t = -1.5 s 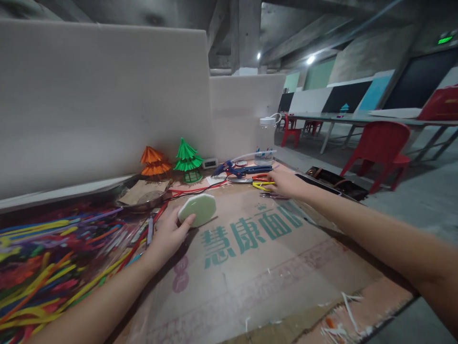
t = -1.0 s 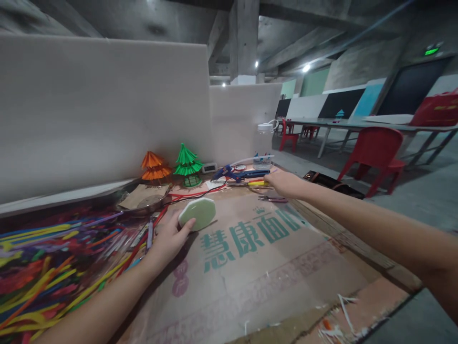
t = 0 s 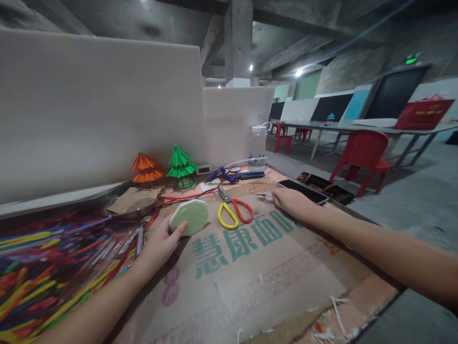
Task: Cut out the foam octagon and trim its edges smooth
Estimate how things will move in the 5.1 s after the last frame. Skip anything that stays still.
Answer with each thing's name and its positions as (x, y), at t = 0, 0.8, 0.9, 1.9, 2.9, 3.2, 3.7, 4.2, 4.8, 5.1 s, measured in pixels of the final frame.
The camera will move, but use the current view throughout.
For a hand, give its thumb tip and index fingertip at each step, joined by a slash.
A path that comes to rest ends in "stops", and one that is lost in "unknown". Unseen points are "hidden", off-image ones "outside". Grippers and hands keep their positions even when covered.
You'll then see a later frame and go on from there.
pale green foam octagon: (190, 217) (190, 217) (190, 217) (189, 215) (192, 217) (195, 219) (194, 221) (196, 223) stops
scissors with yellow and red handles: (233, 207) (233, 207) (233, 207) (233, 207) (256, 201) (262, 199) stops
small metal snips: (266, 197) (256, 185) (247, 196) (236, 230) (217, 213) (212, 208) (209, 208) (215, 209) (214, 214) (214, 216)
left hand: (188, 222)/(187, 213) (189, 222)/(188, 214) (188, 221)/(187, 213) (188, 221)/(187, 212) (190, 224)/(188, 217) (191, 227)/(191, 217) (186, 228)/(188, 219) (187, 229)/(194, 225) (182, 231)/(192, 224) (181, 233)/(191, 225)
right hand: (273, 197)/(274, 200) (252, 182)/(251, 186) (249, 197)/(248, 202) (240, 233)/(243, 243) (254, 200)/(255, 201) (209, 218)/(205, 212) (213, 215)/(206, 209) (219, 217)/(210, 213) (217, 221)/(209, 219) (218, 223)/(208, 222)

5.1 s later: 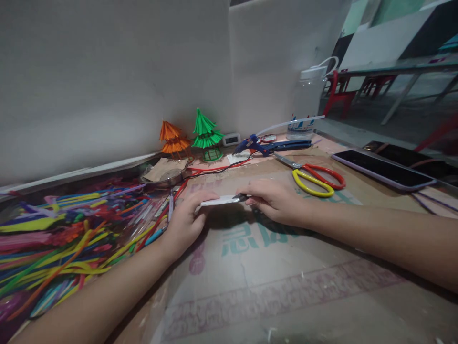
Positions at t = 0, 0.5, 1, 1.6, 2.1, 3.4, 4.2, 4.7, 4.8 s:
small metal snips: (243, 197) (244, 197) (242, 198) (241, 201) (242, 197) (239, 206) (239, 203) (242, 189) (242, 189)
left hand: (206, 206)/(217, 200) (209, 205)/(218, 200) (207, 207)/(221, 199) (206, 209)/(221, 201) (209, 205)/(220, 198) (209, 210)/(223, 203) (213, 212)/(225, 205) (216, 206)/(218, 195) (216, 205)/(218, 195)
right hand: (248, 201)/(236, 199) (248, 198)/(237, 198) (246, 203)/(234, 198) (245, 202)/(235, 201) (247, 200)/(235, 196) (243, 207)/(235, 206) (244, 207)/(234, 203) (241, 194)/(230, 196) (241, 194)/(230, 196)

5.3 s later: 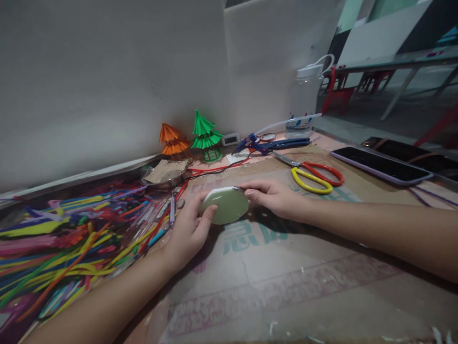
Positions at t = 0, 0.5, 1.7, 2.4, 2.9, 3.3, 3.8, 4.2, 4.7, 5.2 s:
small metal snips: (240, 188) (241, 190) (242, 193) (243, 195) (242, 194) (243, 197) (241, 196) (245, 194) (241, 196) (240, 197)
left hand: (214, 207)/(216, 196) (214, 208)/(217, 197) (218, 211)/(221, 203) (219, 213)/(221, 204) (219, 211)/(220, 204) (220, 216)/(223, 209) (220, 215)/(224, 209) (217, 208)/(223, 201) (209, 206)/(219, 200) (210, 206)/(220, 200)

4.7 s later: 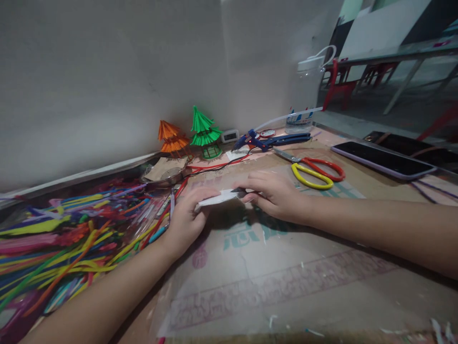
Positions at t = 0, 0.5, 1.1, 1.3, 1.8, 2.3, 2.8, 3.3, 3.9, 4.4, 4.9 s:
small metal snips: (240, 192) (240, 194) (241, 196) (241, 196) (239, 199) (238, 203) (236, 203) (237, 203) (245, 192) (252, 195) (254, 186)
left hand: (209, 203)/(219, 196) (210, 203)/(219, 197) (211, 204)/(221, 197) (212, 204)/(222, 199) (213, 204)/(223, 198) (215, 207)/(227, 202) (215, 207)/(226, 202) (215, 207)/(227, 202) (215, 205)/(225, 200) (210, 197)/(216, 193) (217, 203)/(219, 192)
right hand: (242, 198)/(232, 189) (241, 198)/(233, 193) (243, 200)/(233, 194) (243, 200)/(234, 195) (242, 202)/(231, 195) (242, 211)/(230, 201) (243, 212)/(231, 202) (243, 209)/(230, 202) (244, 197)/(236, 190) (248, 198)/(240, 186) (248, 188)/(245, 189)

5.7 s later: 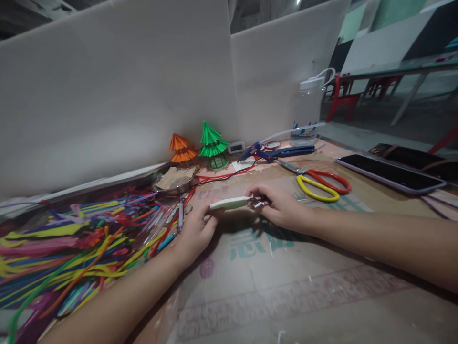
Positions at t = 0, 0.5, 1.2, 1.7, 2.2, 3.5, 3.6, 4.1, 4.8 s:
small metal snips: (258, 202) (250, 195) (257, 207) (249, 198) (249, 201) (249, 205) (249, 206) (247, 202) (256, 207)

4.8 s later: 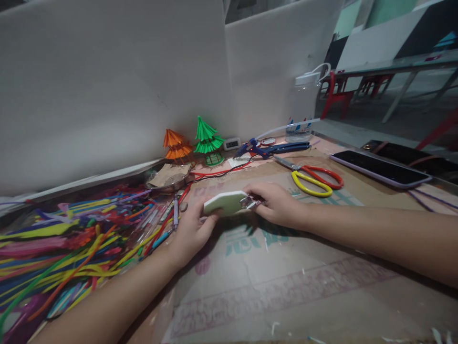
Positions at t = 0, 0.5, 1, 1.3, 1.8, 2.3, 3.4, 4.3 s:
small metal snips: (251, 203) (246, 193) (246, 193) (245, 194) (246, 193) (245, 195) stops
right hand: (250, 204)/(241, 199) (247, 196)/(238, 190) (247, 197)/(239, 192) (247, 197)/(239, 192) (246, 196)/(239, 192) (247, 198)/(239, 197) stops

